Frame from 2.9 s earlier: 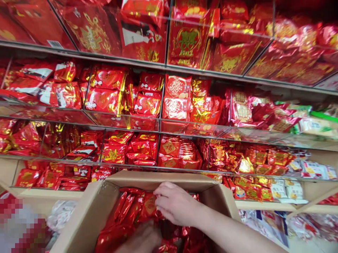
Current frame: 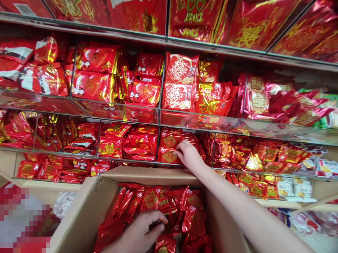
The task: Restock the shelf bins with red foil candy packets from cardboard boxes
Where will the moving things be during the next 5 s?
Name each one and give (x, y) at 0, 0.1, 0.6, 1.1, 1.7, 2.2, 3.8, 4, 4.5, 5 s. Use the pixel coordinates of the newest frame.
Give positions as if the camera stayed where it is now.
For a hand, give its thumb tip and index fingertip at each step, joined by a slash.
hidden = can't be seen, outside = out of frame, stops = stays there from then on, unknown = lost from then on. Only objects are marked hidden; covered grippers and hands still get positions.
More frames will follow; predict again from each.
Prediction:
red foil candy packet: hidden hidden hidden (167, 228) (161, 204) (180, 164) hidden hidden hidden hidden
red foil candy packet: hidden hidden hidden hidden hidden hidden hidden (144, 209) (151, 186) (146, 216)
left hand: (162, 226)/(168, 225) (162, 229)/(168, 229) outside/(165, 241) (162, 223)/(161, 231) (161, 211)/(163, 203) (147, 195)/(155, 195) outside (153, 219)/(152, 214) (145, 190)/(147, 184) (144, 207)/(149, 182)
right hand: (176, 151)/(176, 152) (175, 153)/(176, 155) (178, 149)/(178, 148) (167, 196)/(162, 184) (166, 193)/(167, 170) (186, 155)/(189, 155) (166, 179)/(160, 177) (144, 224)/(143, 211) (157, 195)/(160, 180) (162, 195)/(158, 182)

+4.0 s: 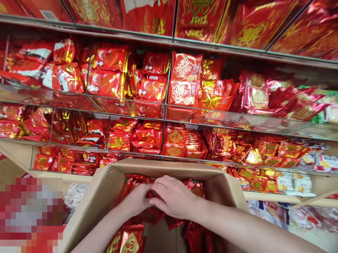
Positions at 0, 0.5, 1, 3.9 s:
red foil candy packet: (152, 195) (159, 173) (157, 196) hidden
left hand: (160, 203)/(159, 200) (154, 177)/(155, 172) (155, 190)/(158, 170) (159, 235)/(164, 224)
right hand: (154, 205)/(152, 195) (165, 180)/(167, 168) (170, 179)/(166, 169) (194, 164)/(190, 159)

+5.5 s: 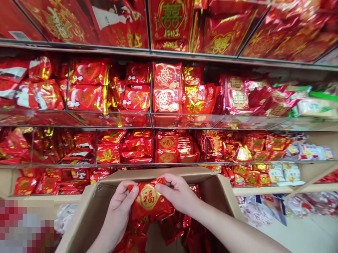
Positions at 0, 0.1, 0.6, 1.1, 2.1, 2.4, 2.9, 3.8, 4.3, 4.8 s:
red foil candy packet: (149, 198) (150, 196) (191, 138) hidden hidden hidden hidden hidden hidden hidden
red foil candy packet: hidden hidden hidden hidden hidden hidden hidden (146, 199) (153, 196) (157, 195)
left hand: (138, 186)/(136, 186) (138, 185)/(136, 185) (147, 191)/(146, 188) (151, 201)/(153, 203) (155, 225)/(162, 212) (153, 227)/(159, 202) (153, 220)/(158, 196) (149, 206)/(153, 190) (143, 186)/(144, 188) (142, 186)/(143, 187)
right hand: (154, 185)/(153, 190) (159, 179)/(156, 185) (201, 138)/(199, 135) (184, 126)/(184, 121) (181, 127)/(183, 120) (180, 128)/(180, 122) (186, 148)/(183, 142) (155, 207)/(142, 185) (159, 185)/(157, 189) (159, 190)/(159, 184)

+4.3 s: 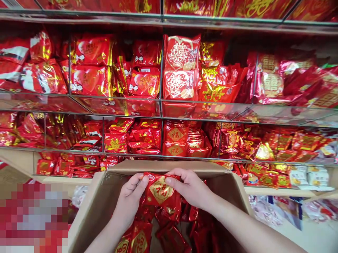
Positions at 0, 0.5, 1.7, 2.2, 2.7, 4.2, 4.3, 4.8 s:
left hand: (150, 178)/(151, 180) (149, 179)/(150, 179) (143, 173)/(143, 161) (144, 172)/(143, 161) (149, 173)/(147, 160) (142, 170)/(142, 159) (142, 171)/(142, 159) (144, 172)/(143, 160)
right hand: (167, 180)/(164, 183) (167, 184)/(166, 178) (203, 130)/(198, 125) (192, 118)/(193, 114) (191, 119)/(196, 118) (192, 113)/(195, 108) (193, 114)/(196, 107) (184, 224)/(178, 209)

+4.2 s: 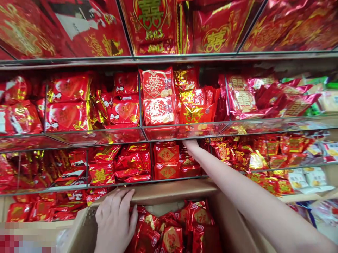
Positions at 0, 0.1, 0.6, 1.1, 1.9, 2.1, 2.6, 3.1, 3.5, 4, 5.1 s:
red foil candy packet: hidden hidden hidden (187, 218) (154, 229) (156, 224) (166, 193) (161, 192) (205, 156) hidden hidden
left hand: (133, 205)/(132, 191) (133, 206)/(132, 191) (135, 208)/(133, 192) (137, 210)/(136, 193) (150, 225)/(147, 209) (148, 223)/(149, 207) (139, 190)/(142, 187) (148, 192)/(143, 196) (148, 190)/(146, 191) (148, 193)/(147, 190) unknown
right hand: (181, 131)/(184, 124) (182, 132)/(185, 124) outside/(179, 250) outside/(191, 246) (167, 242)/(165, 227) (169, 217)/(171, 225) (179, 193)/(179, 195) (171, 195)/(172, 189) (207, 156)/(209, 159) (187, 134)/(186, 126) (190, 142)/(188, 135)

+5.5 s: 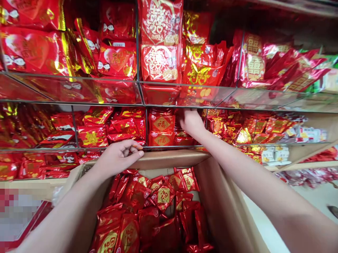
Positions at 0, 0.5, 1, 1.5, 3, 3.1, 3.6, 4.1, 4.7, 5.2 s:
red foil candy packet: (163, 195) (163, 195) (163, 195) (163, 195) (163, 195) (163, 195) (157, 195) (151, 195) (142, 210) (159, 154)
left hand: (145, 153)/(143, 152) (144, 155)/(141, 153) (140, 153)/(139, 151) (152, 163)/(154, 156) (137, 149)/(139, 147) (137, 149)/(139, 146) (137, 149)/(140, 146) (135, 154)/(140, 150) (136, 155)/(140, 149) (128, 154)/(135, 148)
right hand: (184, 119)/(183, 112) (177, 190)/(171, 181) (168, 184)/(164, 176) (155, 170)/(155, 151) (188, 115)/(187, 114) (188, 118)/(187, 119) (159, 188)/(159, 188) (158, 219)/(144, 186) (147, 225)/(143, 212) (154, 149)/(152, 143)

